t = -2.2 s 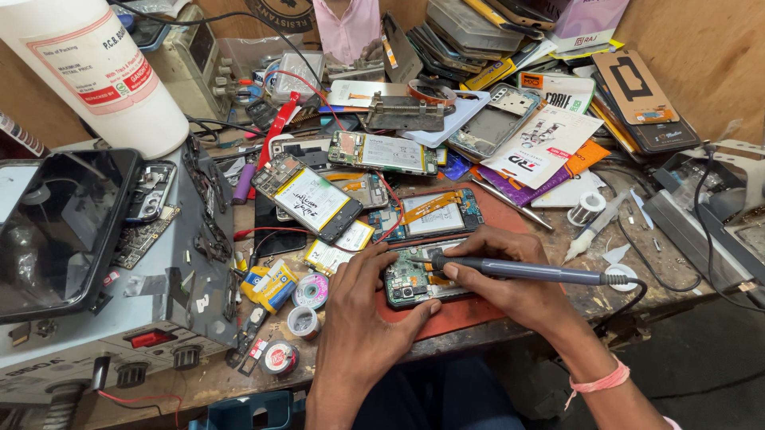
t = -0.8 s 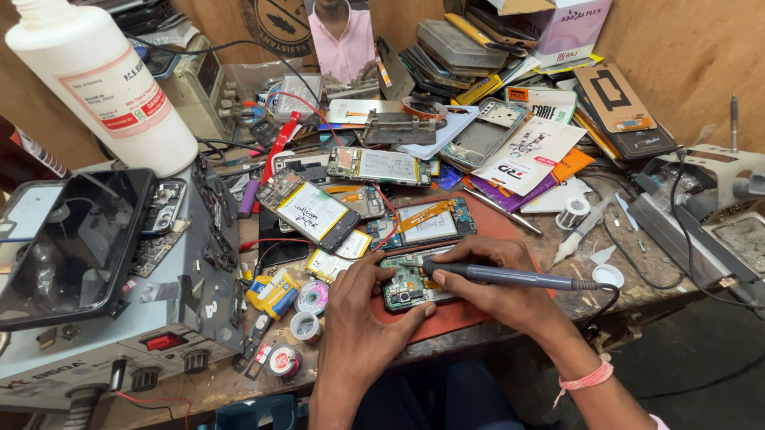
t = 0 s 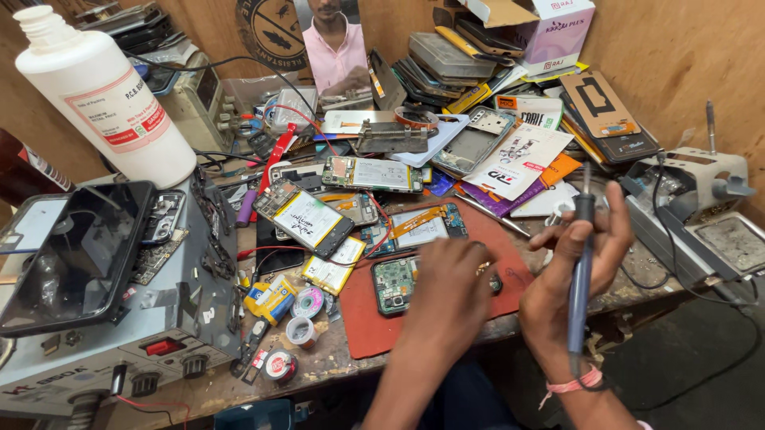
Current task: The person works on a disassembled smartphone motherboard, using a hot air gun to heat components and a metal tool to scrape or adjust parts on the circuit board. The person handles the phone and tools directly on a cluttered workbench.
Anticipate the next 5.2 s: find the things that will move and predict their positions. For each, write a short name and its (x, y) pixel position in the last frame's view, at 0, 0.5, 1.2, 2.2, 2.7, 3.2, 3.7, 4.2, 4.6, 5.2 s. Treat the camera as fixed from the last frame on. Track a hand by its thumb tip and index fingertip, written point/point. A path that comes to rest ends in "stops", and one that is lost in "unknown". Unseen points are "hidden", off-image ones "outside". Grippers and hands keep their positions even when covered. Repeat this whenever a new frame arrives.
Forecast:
blue-grey soldering iron: (581, 269) (578, 276) (503, 279) (505, 285) (504, 283) (504, 283) (505, 283) (506, 284) (507, 285) (559, 288)
flux syringe with blue-yellow tube plunger: (552, 220) (541, 205) (366, 234) (367, 235) (367, 234) (348, 233) (344, 233) (344, 233) (344, 233) (372, 221)
left hand: (492, 274)/(492, 259) (528, 232)/(520, 214) (385, 234)/(330, 192) (366, 232)/(289, 200) (368, 230)/(315, 192) (343, 228)/(302, 201) (341, 228)/(302, 198) (339, 230)/(303, 202) (339, 232)/(301, 206) (366, 213)/(320, 194)
right hand: (580, 231)/(598, 194) (586, 238)/(582, 203) (439, 245)/(435, 221) (432, 259)/(432, 228) (433, 260)/(433, 231) (434, 260)/(433, 231) (436, 255)/(433, 233) (437, 255)/(434, 234) (437, 255)/(434, 235) (537, 232)/(549, 200)

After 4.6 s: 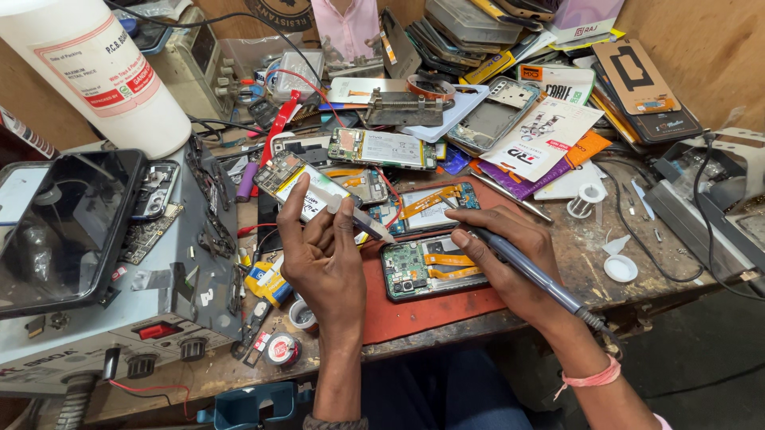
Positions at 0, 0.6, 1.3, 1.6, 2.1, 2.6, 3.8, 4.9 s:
blue-grey soldering iron: (533, 272) (596, 279) (578, 285) (579, 285) (584, 281) (537, 273) (515, 287) (511, 275)
flux syringe with blue-yellow tube plunger: (354, 209) (384, 196) (549, 224) (546, 223) (561, 230) (582, 251) stops
left hand: (348, 207)/(307, 177) (379, 187)/(327, 164) (552, 233)/(530, 213) (542, 237)/(528, 221) (571, 238)/(577, 198) (427, 245)/(414, 211) (437, 307)/(390, 206) (378, 256)/(380, 232)
right hand: (455, 236)/(453, 213) (576, 216)/(591, 178) (558, 251)/(594, 217) (555, 258)/(596, 217) (563, 248)/(599, 207) (479, 229)/(476, 210) (445, 274)/(456, 260) (441, 267)/(447, 253)

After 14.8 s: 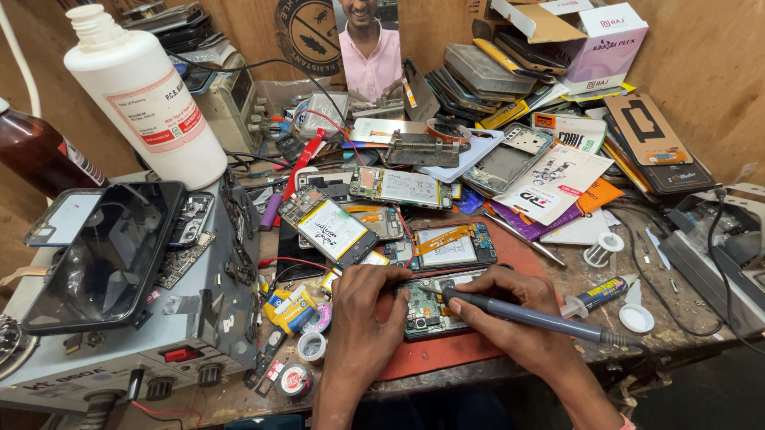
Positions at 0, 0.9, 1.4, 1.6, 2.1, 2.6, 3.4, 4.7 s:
blue-grey soldering iron: (524, 314) (522, 312) (524, 311) (523, 312) (525, 313) (523, 312) (527, 312) (542, 317)
left hand: (405, 293)/(404, 275) (405, 293)/(404, 276) (406, 294)/(405, 276) (406, 294)/(405, 276) (406, 293)/(405, 276) (406, 294)/(405, 275) (440, 341)/(405, 267) (440, 341)/(399, 286)
right hand: (456, 305)/(461, 295) (457, 302)/(461, 290) (457, 302)/(462, 289) (456, 303)/(460, 290) (455, 304)/(459, 292) (457, 303)/(463, 291) (458, 303)/(463, 291) (468, 298)/(472, 284)

